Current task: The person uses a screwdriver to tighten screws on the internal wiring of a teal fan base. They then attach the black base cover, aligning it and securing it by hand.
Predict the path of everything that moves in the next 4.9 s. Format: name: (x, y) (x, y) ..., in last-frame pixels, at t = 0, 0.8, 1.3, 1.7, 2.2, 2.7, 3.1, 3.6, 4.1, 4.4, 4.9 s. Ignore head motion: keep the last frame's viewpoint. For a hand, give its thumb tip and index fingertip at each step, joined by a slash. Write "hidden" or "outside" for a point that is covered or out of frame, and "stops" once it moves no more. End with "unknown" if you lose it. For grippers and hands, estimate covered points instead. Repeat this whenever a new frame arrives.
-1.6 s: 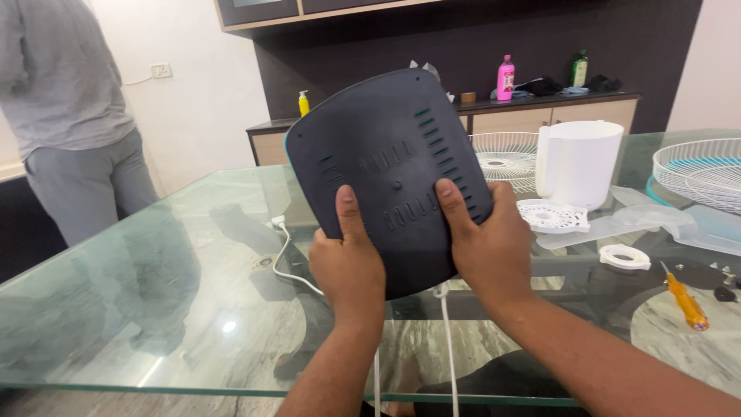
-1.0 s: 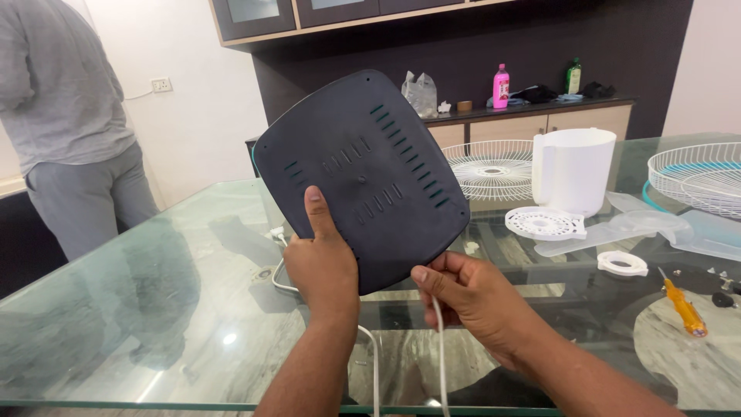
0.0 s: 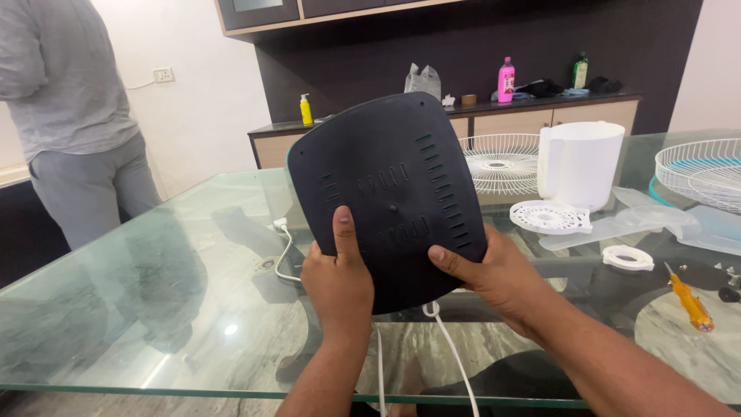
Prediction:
teal fan base with black cover: (390, 206) (397, 215) (397, 219) (398, 221) (404, 221) (411, 205) (375, 92) outside outside outside (418, 94)
left hand: (341, 210)/(353, 245) (330, 215)/(362, 239) (325, 183)/(331, 201) (320, 171)/(327, 185) (324, 169)/(337, 188) (336, 138)/(336, 160) (267, 41)/(283, 78) outside/(329, 12) outside/(359, 24) outside (321, 20)/(312, 21)
right hand: (432, 249)/(437, 235) (437, 249)/(437, 233) (436, 254)/(440, 237) (436, 254)/(437, 239) (456, 223)/(456, 226) (468, 215)/(482, 204) (479, 80)/(453, 62) outside outside outside (456, 206)/(454, 184)

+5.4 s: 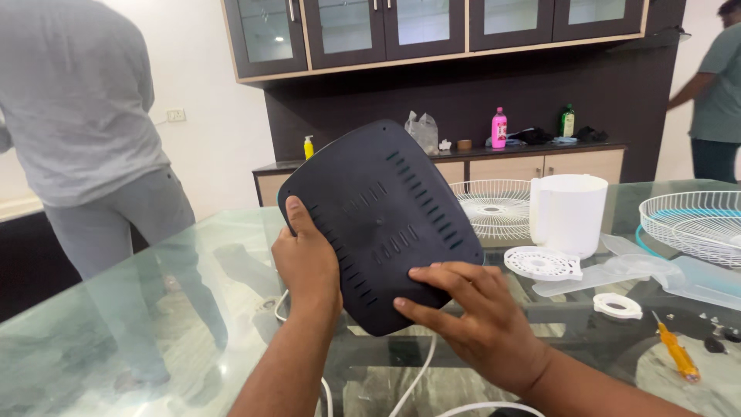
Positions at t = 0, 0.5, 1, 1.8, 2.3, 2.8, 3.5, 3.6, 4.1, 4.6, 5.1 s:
teal fan base with black cover: (380, 227) (384, 253) (397, 260) (418, 265) stops
black rubber foot with screw: hidden hidden hidden outside outside outside outside outside outside outside (556, 318)
left hand: (289, 199)/(330, 217) (305, 227)/(325, 248) (319, 235)/(338, 254) (348, 228)/(353, 244) (355, 225)/(359, 243) stops
right hand: (435, 321)/(403, 304) (442, 357)/(408, 326) (509, 272)/(500, 257) (738, 309)/(728, 303) (717, 301)/(710, 302) (733, 326)/(726, 321) (740, 335)/(735, 330) (734, 341)/(736, 336) (739, 327)/(740, 331) (736, 329)/(729, 323) (568, 332)/(563, 321)

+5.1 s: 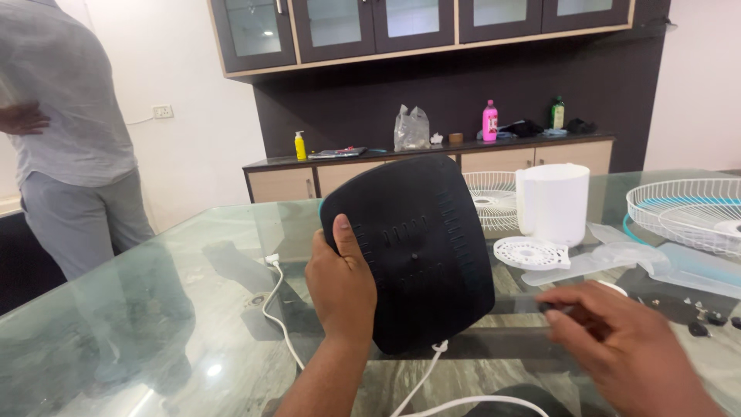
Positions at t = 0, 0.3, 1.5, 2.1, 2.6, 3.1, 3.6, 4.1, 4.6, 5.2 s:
teal fan base with black cover: (410, 255) (407, 256) (415, 254) (418, 255) (420, 257) (422, 254) (424, 255) (427, 256) (433, 254) (438, 256)
black rubber foot with screw: (545, 307) (436, 256) (339, 200) (341, 199) (348, 201) (350, 203) (350, 204) (354, 204) (360, 202) (365, 203)
yellow-orange screwdriver: (663, 333) (663, 333) (663, 333) (663, 333) (663, 333) (663, 333) (663, 333) (663, 333) (657, 316) (662, 291)
left hand: (340, 217)/(345, 238) (339, 218)/(344, 236) (347, 214)/(349, 244) (342, 212)/(349, 225) (349, 208)/(344, 182) (351, 208)/(350, 188) (353, 209)/(348, 185) (356, 208)/(351, 184) (362, 208)/(359, 186) (368, 208)/(363, 186)
right hand: (557, 321)/(552, 310) (442, 261)/(443, 251) (348, 204)/(348, 181) (348, 203)/(343, 197) (351, 204)/(339, 154) (356, 199)/(343, 130) (639, 287)/(653, 269) (631, 326)/(679, 317) (645, 326)/(676, 321) (675, 301)/(680, 302)

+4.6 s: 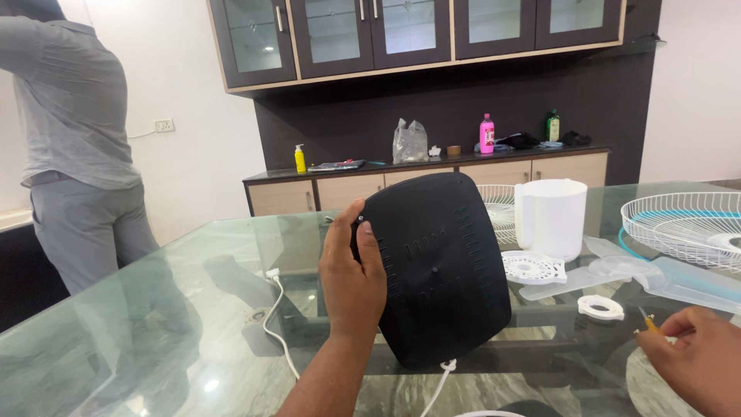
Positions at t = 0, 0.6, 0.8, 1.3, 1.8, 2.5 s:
yellow-orange screwdriver: (653, 328) (656, 303) (647, 302) (487, 267) (431, 227) (429, 224)
right hand: (643, 338)/(673, 333) (671, 313)/(675, 314) (661, 303)/(662, 299) (481, 276)/(483, 256) (409, 225)/(429, 232) (403, 215)/(424, 242)

